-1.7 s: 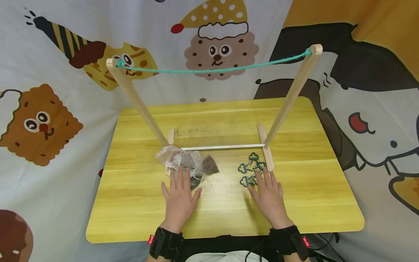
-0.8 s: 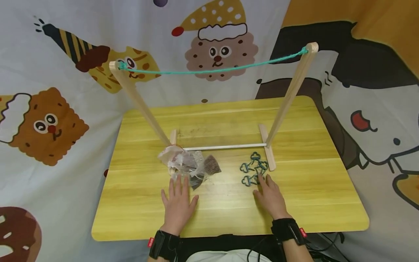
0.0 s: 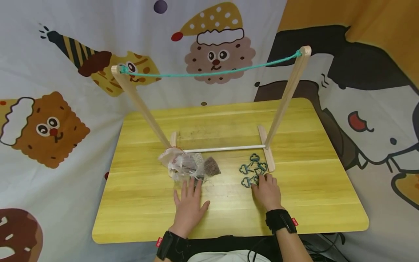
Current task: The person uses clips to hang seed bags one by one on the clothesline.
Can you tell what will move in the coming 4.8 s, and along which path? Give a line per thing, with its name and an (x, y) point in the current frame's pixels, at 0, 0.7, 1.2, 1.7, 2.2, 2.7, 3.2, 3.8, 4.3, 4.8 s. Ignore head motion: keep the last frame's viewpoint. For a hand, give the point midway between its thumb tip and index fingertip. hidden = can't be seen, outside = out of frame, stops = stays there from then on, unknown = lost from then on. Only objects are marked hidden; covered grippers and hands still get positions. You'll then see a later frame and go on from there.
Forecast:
green plastic clip: (255, 179) (259, 183) (258, 182) (259, 173) (238, 166) (226, 169) (222, 171) stops
left hand: (207, 192) (205, 188) (207, 180) unknown
right hand: (259, 181) (261, 184) (262, 185) (258, 172) (244, 162) (235, 166) (232, 167) (230, 170) (229, 176) (230, 177)

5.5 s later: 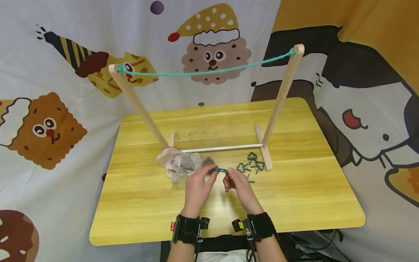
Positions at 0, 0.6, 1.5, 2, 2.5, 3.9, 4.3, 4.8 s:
mesh bag of brown seeds: (208, 162) (208, 162) (208, 162) (208, 162) (208, 162) (207, 172) (199, 180) (185, 161)
left hand: (220, 170) (218, 170) (213, 171) (219, 173) (208, 173) (206, 181) (201, 172) (187, 145)
right hand: (230, 176) (229, 176) (222, 182) (228, 183) (231, 184) (232, 184) (234, 179) (234, 179)

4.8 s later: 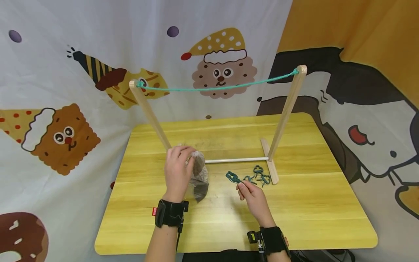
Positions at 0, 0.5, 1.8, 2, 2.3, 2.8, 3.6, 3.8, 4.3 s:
green plastic clip: (234, 178) (235, 178) (241, 157) (241, 149) (234, 132) (203, 107) (175, 102) (173, 104) (171, 97)
mesh bag of brown seeds: (198, 163) (191, 146) (176, 120) (172, 119) (167, 116) (163, 115) (170, 118) (166, 120) (166, 119)
left hand: (196, 153) (189, 131) (170, 100) (167, 97) (165, 95) (163, 92) (167, 93) stops
right hand: (241, 189) (243, 189) (252, 168) (251, 160) (246, 143) (220, 117) (189, 109) (187, 110) (186, 104)

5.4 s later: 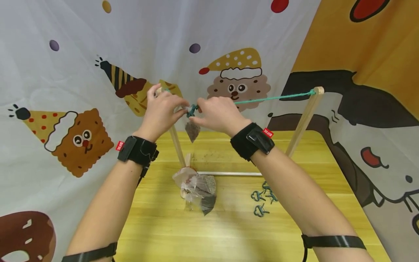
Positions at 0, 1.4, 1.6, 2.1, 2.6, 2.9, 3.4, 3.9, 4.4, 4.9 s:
mesh bag of brown seeds: (192, 127) (198, 136) (201, 133) stops
left hand: (190, 109) (193, 115) (193, 119) (201, 127) (193, 148) (196, 159) (205, 175) (217, 185) (226, 192) (227, 196)
right hand: (198, 115) (200, 118) (208, 118) (245, 159) (264, 171) (268, 179) (269, 187) (259, 192) (250, 192) (251, 194)

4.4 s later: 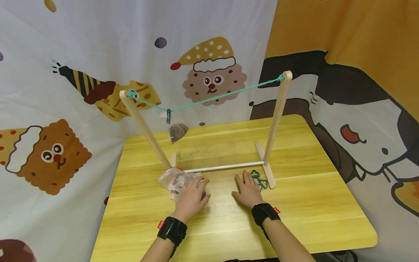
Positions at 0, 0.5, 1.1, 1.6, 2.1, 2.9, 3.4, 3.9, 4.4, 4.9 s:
green plastic clip: hidden hidden (240, 186) (240, 186) (237, 183) (226, 183) (220, 187) (220, 185) (219, 183) (222, 184)
left hand: (211, 189) (212, 192) (212, 193) (213, 195) (220, 194) (222, 189) (221, 187) (223, 183) stops
right hand: (237, 184) (238, 187) (244, 188) (241, 187) (237, 183) (224, 182) (218, 184) (222, 181) (226, 180) (231, 189)

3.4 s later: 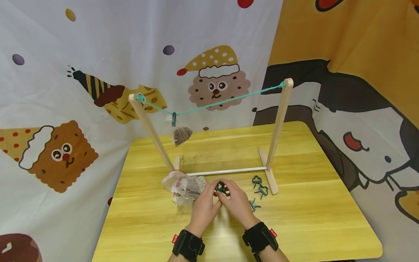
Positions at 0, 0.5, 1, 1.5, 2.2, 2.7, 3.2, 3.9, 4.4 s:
right hand: (220, 186) (224, 184) (228, 183) (233, 192) (232, 195) (227, 199) (228, 199) (225, 198) (224, 198)

